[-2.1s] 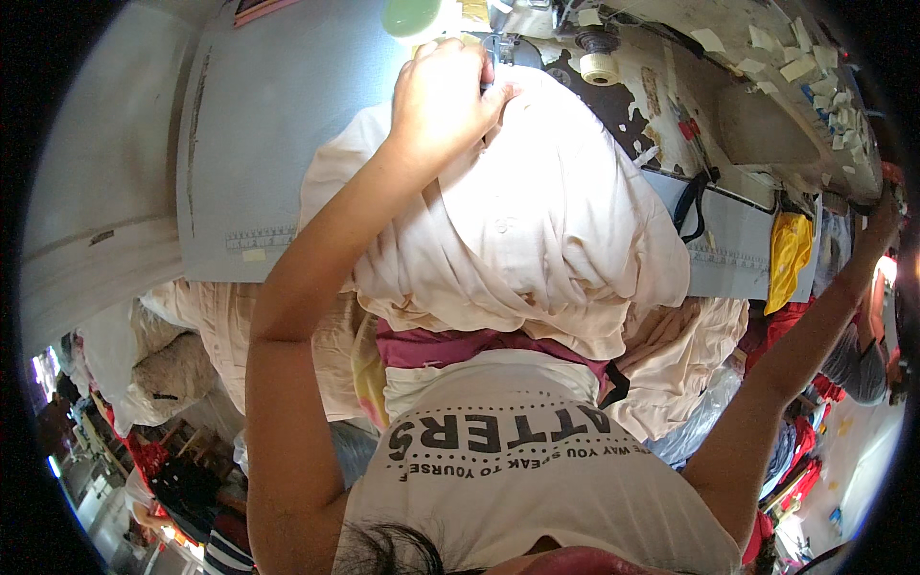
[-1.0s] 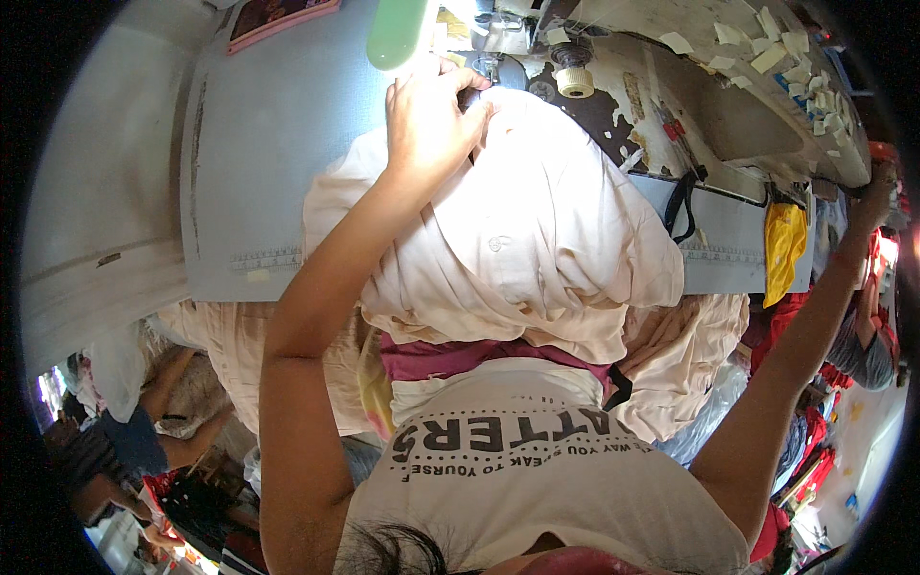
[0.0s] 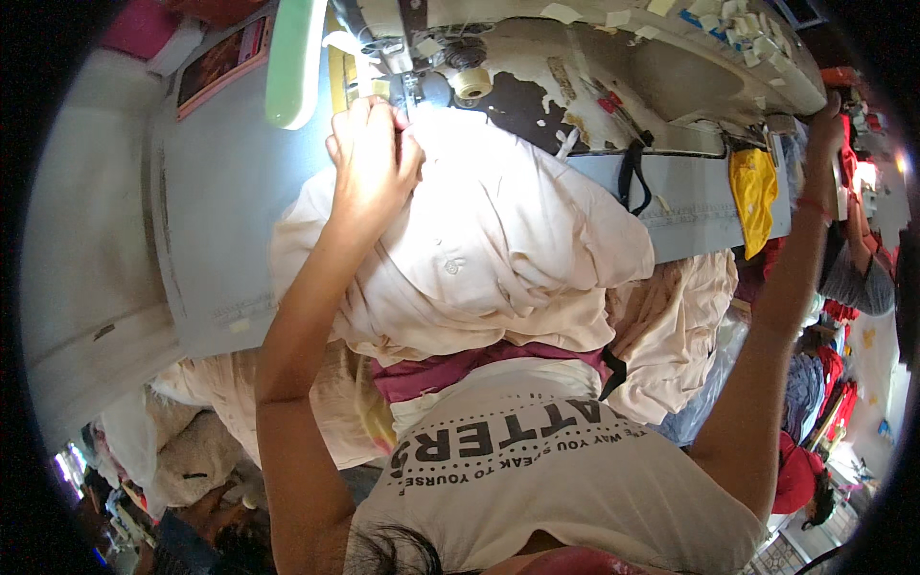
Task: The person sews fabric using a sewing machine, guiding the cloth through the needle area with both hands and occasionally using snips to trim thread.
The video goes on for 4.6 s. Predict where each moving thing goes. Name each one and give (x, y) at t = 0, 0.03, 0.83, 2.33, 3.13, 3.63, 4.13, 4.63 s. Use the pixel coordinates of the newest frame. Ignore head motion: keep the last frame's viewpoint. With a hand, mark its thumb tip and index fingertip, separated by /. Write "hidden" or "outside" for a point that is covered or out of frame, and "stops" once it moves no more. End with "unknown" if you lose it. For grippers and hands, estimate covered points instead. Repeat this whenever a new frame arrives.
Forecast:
cream button-up shirt: (463, 247) (462, 250) (454, 259) (440, 256) (441, 259) (444, 258) stops
red-handled thread snips: (611, 105) (611, 105) (611, 105) (464, 147) (488, 133) (594, 87) stops
left hand: (410, 138)/(398, 126) (412, 137)/(401, 125) (423, 174)/(426, 152) (424, 172)/(425, 137) (425, 177)/(418, 115) (406, 171)/(400, 126) (418, 183)/(418, 146) (365, 174)/(381, 131)
right hand: (817, 92)/(825, 85) (818, 91)/(825, 82) (823, 115)/(835, 109) (488, 157)/(505, 141) (502, 152)/(527, 140) (513, 152)/(516, 119) (486, 173)/(506, 159) (519, 152)/(499, 151)

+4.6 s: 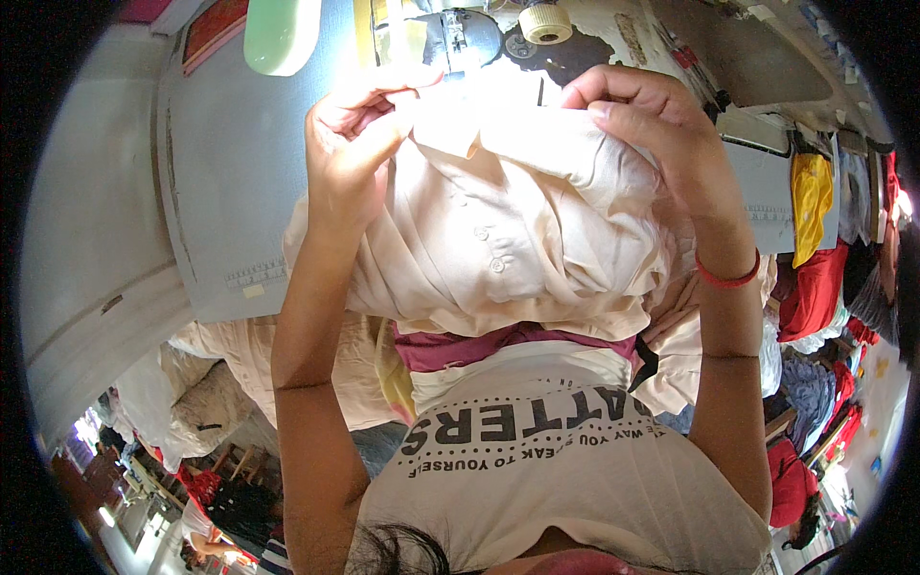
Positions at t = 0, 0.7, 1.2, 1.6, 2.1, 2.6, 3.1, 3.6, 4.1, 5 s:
cream button-up shirt: (496, 230) (496, 225) (489, 226) (484, 229) (483, 233) (483, 235) (483, 233) (484, 233) (523, 229) (487, 237)
red-handled thread snips: (689, 60) (689, 60) (689, 60) (689, 60) (689, 60) (689, 60) (689, 60) (689, 60) (679, 49) (531, 132)
left hand: (398, 126)/(418, 76) (395, 117)/(404, 67) (413, 119)/(411, 66) (424, 123)/(419, 66) (462, 121)/(458, 59) (462, 122)/(458, 59) (467, 119)/(461, 53) (449, 125)/(467, 85) (453, 126)/(462, 106) (465, 128)/(483, 83)
right hand: (592, 117)/(566, 112) (596, 113)/(570, 69) (588, 107)/(576, 76) (513, 122)/(523, 96) (505, 119)/(516, 104) (576, 131)/(584, 130) (521, 122)/(527, 104) (706, 129)/(717, 116) (670, 58)/(685, 45) (526, 154)/(559, 119)

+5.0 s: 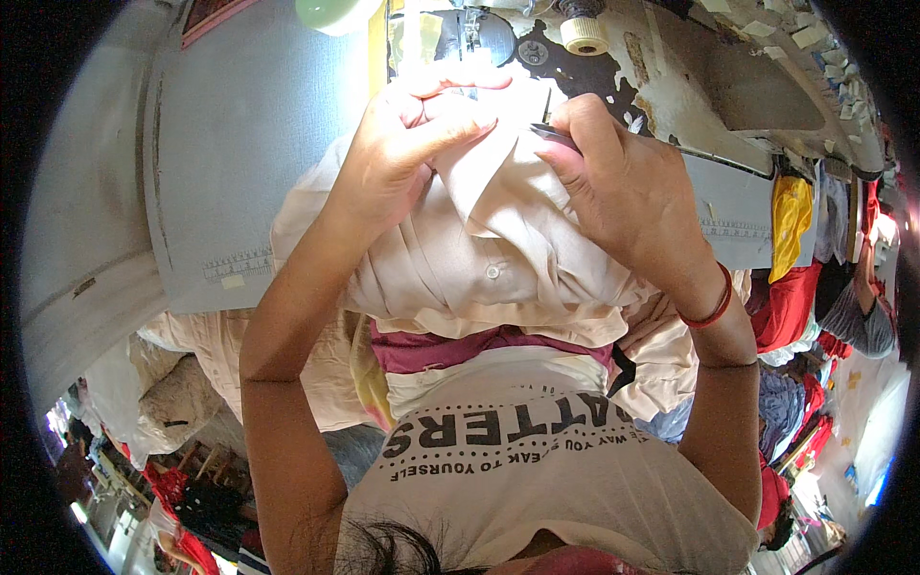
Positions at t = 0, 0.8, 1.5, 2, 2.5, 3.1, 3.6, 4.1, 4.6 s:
red-handled thread snips: (561, 137) (532, 141) (583, 209) (588, 223) (610, 220) (633, 190) (649, 183) (686, 107) (686, 107)
left hand: (479, 127)/(496, 84) (485, 131)/(502, 88) (489, 148)/(494, 138) (473, 167)/(483, 167) (468, 171)/(481, 180) (482, 163)/(491, 156) (485, 163)/(501, 155) (301, 174)/(284, 143) (348, 306)/(341, 277)
right hand: (535, 158)/(570, 127) (523, 163)/(549, 127) (568, 170)/(581, 164) (577, 167)/(582, 165) (582, 181)/(584, 163) (591, 160)/(597, 141) (588, 160)/(641, 114) (747, 168)/(751, 142) (659, 271)/(647, 264)

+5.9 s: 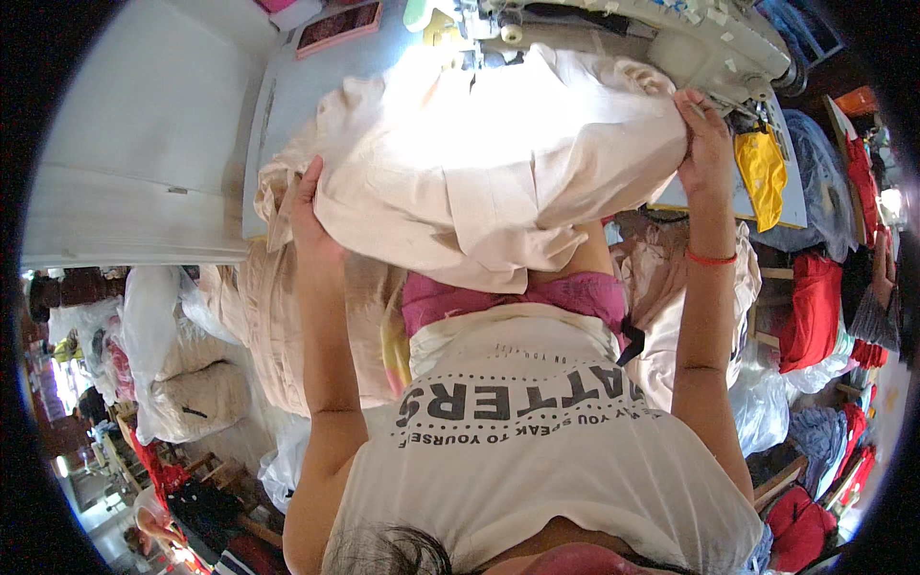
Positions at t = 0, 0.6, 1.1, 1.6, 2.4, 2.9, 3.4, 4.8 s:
cream button-up shirt: (482, 165) (463, 78) (498, 115) (496, 175) (485, 160) (489, 141) (492, 141) (490, 150)

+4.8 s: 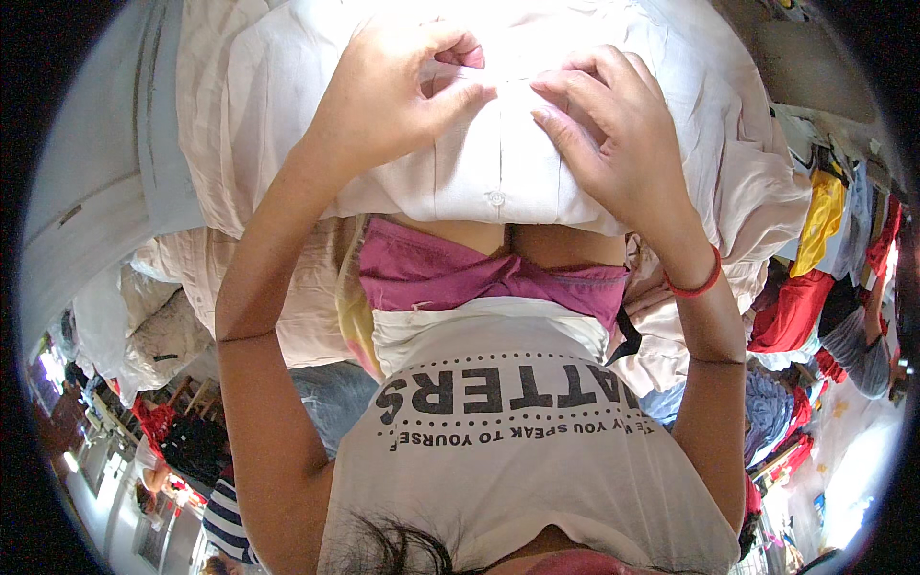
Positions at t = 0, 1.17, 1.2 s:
right hand: (549, 116)/(551, 93) (540, 66)/(544, 57) (539, 66)/(544, 56)

